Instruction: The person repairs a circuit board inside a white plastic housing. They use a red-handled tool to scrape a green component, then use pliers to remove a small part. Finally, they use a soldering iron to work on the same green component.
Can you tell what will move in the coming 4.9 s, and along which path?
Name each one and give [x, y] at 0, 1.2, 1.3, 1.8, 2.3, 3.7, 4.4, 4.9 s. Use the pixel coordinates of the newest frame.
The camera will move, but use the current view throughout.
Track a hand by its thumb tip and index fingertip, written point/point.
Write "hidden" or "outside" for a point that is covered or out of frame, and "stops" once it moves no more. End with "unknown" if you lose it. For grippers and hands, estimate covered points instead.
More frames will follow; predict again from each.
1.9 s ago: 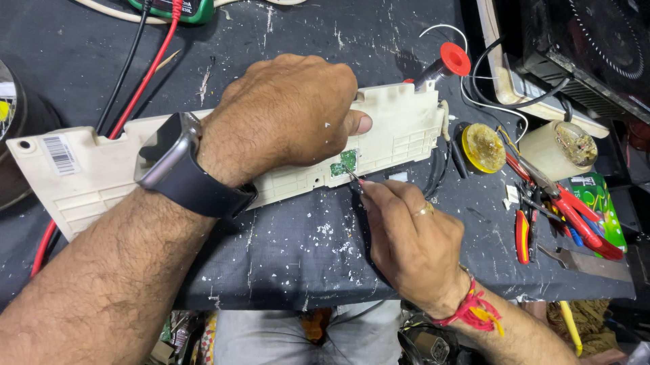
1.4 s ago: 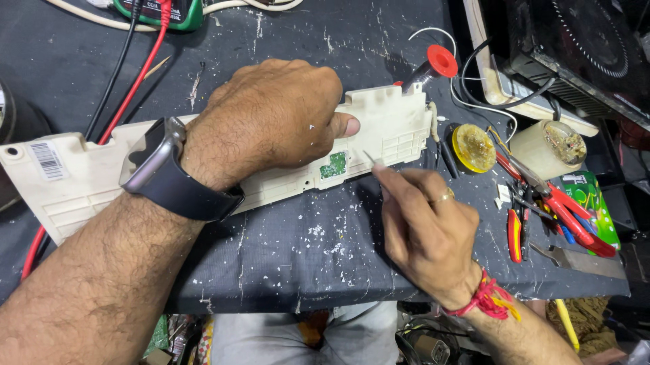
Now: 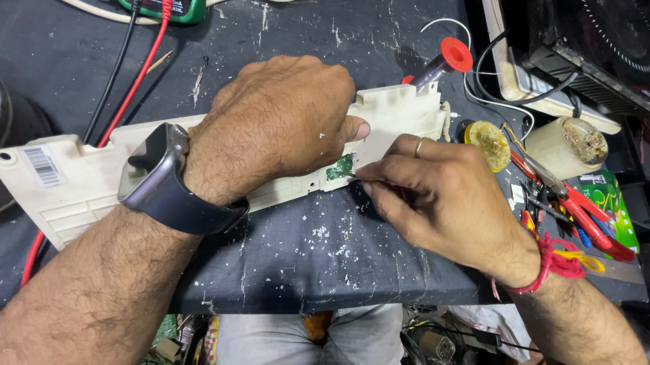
red-handled scraping tool: [398, 188] [352, 178] [359, 178] [392, 180] hidden [356, 181] [349, 181] [358, 188]
right hand: [371, 193]/[366, 180] [368, 195]/[364, 183] [370, 195]/[377, 185] [359, 191]/[368, 185] [351, 198]/[345, 178] [361, 200]/[355, 179] [367, 201]/[353, 178] [368, 206]/[368, 184]

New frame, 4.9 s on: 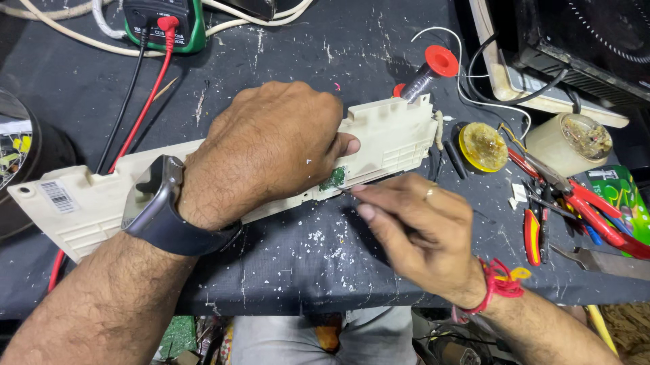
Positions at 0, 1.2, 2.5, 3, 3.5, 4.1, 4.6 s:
white plastic circuit board housing: [232, 177] [251, 124] [227, 136] [225, 137] [216, 134] stops
red-handled scraping tool: [351, 192] [402, 203] [392, 203] [392, 203] [400, 198] [388, 182] [390, 174]
left hand: [353, 147]/[315, 145] [313, 105]/[305, 95] [314, 67]/[294, 76] [304, 62]/[288, 78] [325, 87]/[298, 98] [325, 120]/[312, 79] [323, 120]/[313, 80]
right hand: [363, 209]/[361, 188] [393, 210]/[405, 199] [364, 149]/[384, 128] [317, 260]/[329, 222] [405, 204]/[415, 192] [379, 194]/[368, 189] [364, 190]/[365, 180]

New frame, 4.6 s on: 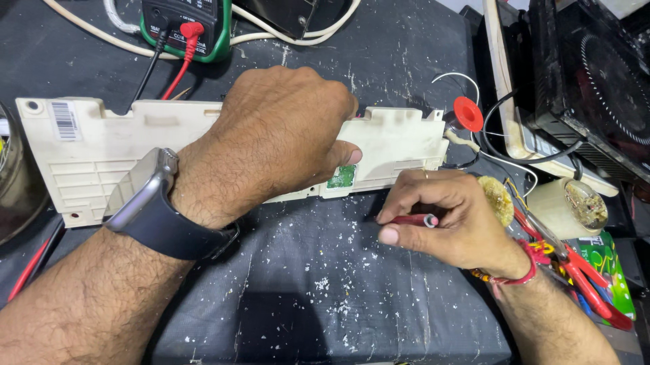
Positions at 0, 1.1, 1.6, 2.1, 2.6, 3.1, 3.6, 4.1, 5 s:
red-handled scraping tool: [409, 220] [413, 188] [418, 180] [413, 180] [419, 173] [406, 208] [403, 221] [410, 198] [415, 187]
left hand: [351, 156]/[345, 116] [357, 156]/[343, 125] [360, 155]/[350, 120] [361, 154]/[346, 123] [361, 155]/[346, 122] [357, 157]/[336, 130] [356, 158]/[340, 131] [354, 160]/[342, 127] [356, 158]/[345, 119]
right hand: [382, 233]/[384, 222] [373, 192]/[376, 182] [379, 187]/[380, 178] [373, 187]/[374, 178] [376, 180]/[378, 175] [367, 195]/[378, 189] [363, 202]/[373, 195] [369, 195]/[372, 189] [379, 188]/[379, 181]

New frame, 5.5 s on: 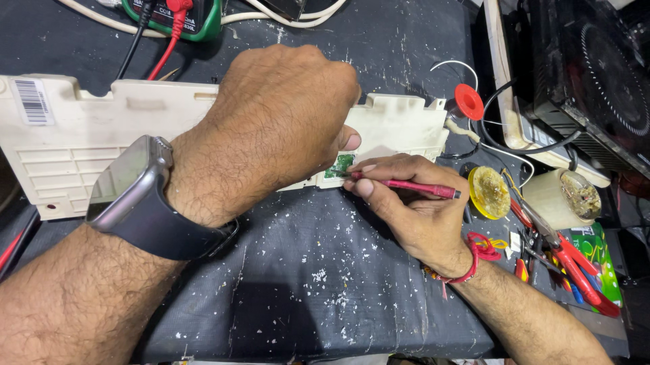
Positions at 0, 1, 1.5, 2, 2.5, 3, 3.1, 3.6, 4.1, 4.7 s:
red-handled scraping tool: [406, 186] [409, 194] [409, 201] [404, 212] [401, 209] [399, 199] [401, 195] [395, 204] [409, 211] [388, 228]
left hand: [352, 141]/[343, 102] [353, 143]/[344, 103] [352, 141]/[342, 105] [353, 137]/[327, 117] [351, 139]/[338, 105] [349, 139]/[339, 101] [348, 139]/[338, 101] [348, 138]/[338, 99] [346, 138]/[333, 102] [351, 137]/[335, 104]
right hand: [365, 184]/[365, 176] [364, 187]/[369, 181] [369, 190]/[375, 184] [357, 190]/[360, 180] [362, 187]/[371, 182] [357, 189]/[363, 181] [361, 187]/[365, 181] [354, 185]/[360, 177] [368, 184]/[377, 178] [355, 195]/[357, 187]

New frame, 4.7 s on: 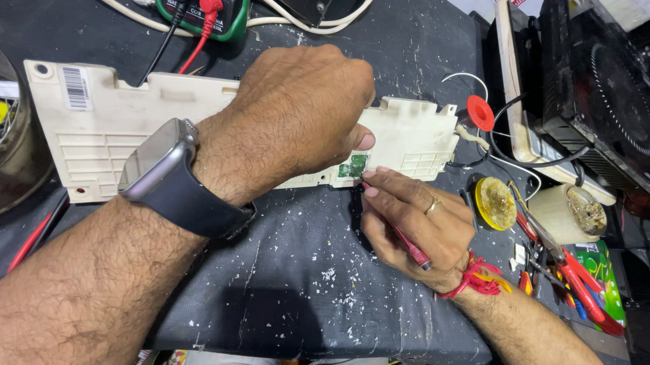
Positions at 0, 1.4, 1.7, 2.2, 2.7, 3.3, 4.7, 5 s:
white plastic circuit board housing: [246, 137] [242, 136] [241, 134] [240, 129] [238, 133] [247, 136] [281, 180] [274, 194]
red-handled scraping tool: [399, 232] [420, 186] [428, 176] [425, 184] [423, 172] [441, 163] [462, 176] [471, 187]
left hand: [366, 144]/[352, 112] [360, 144]/[343, 111] [365, 141]/[346, 114] [365, 138]/[346, 113] [364, 139]/[345, 114] [358, 142]/[351, 117] [322, 238]/[314, 150] [329, 248]/[319, 171]
right hand: [368, 200]/[371, 191] [373, 184]/[379, 172] [385, 176]/[390, 169] [376, 178]/[384, 169] [378, 175]/[386, 168] [397, 166]/[399, 162] [443, 167]/[417, 154] [441, 175]/[435, 154]

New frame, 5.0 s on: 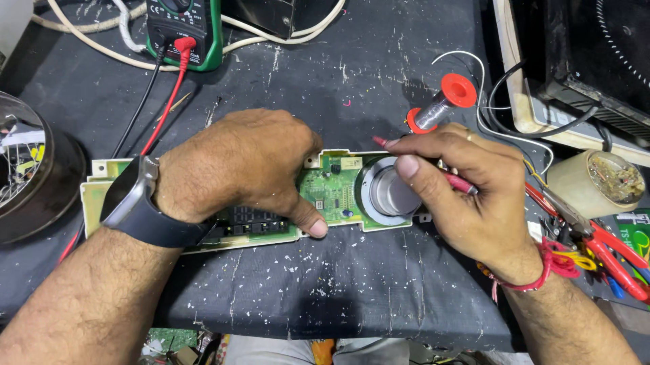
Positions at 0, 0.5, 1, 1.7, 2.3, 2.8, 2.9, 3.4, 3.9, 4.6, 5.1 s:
white plastic circuit board housing: [259, 200] [251, 203] [279, 192] [261, 201] [255, 205] [250, 199] [248, 195] [249, 193] [237, 188] [234, 190] [231, 191]
red-handled scraping tool: [432, 169] [505, 207] [519, 231] [514, 230] [518, 232] [523, 243] [524, 240] [527, 250] [516, 238] [520, 235] [515, 217]
left hand: [313, 242]/[301, 173] [325, 198]/[313, 156] [342, 189]/[324, 150] [326, 165]/[319, 162] [310, 151]/[310, 140] [312, 146]/[318, 129] [315, 173]/[293, 144] [288, 235]/[271, 191] [282, 233]/[268, 194] [274, 232]/[270, 187] [274, 236]/[272, 185]
right hand: [401, 162]/[393, 143] [503, 217]/[519, 189] [499, 252]/[509, 239] [497, 242]/[505, 237] [503, 242]/[511, 238] [500, 244]/[506, 233] [503, 242]/[506, 230] [503, 234]/[505, 230] [494, 237]/[501, 223] [499, 233]/[504, 221] [502, 223]/[517, 197]

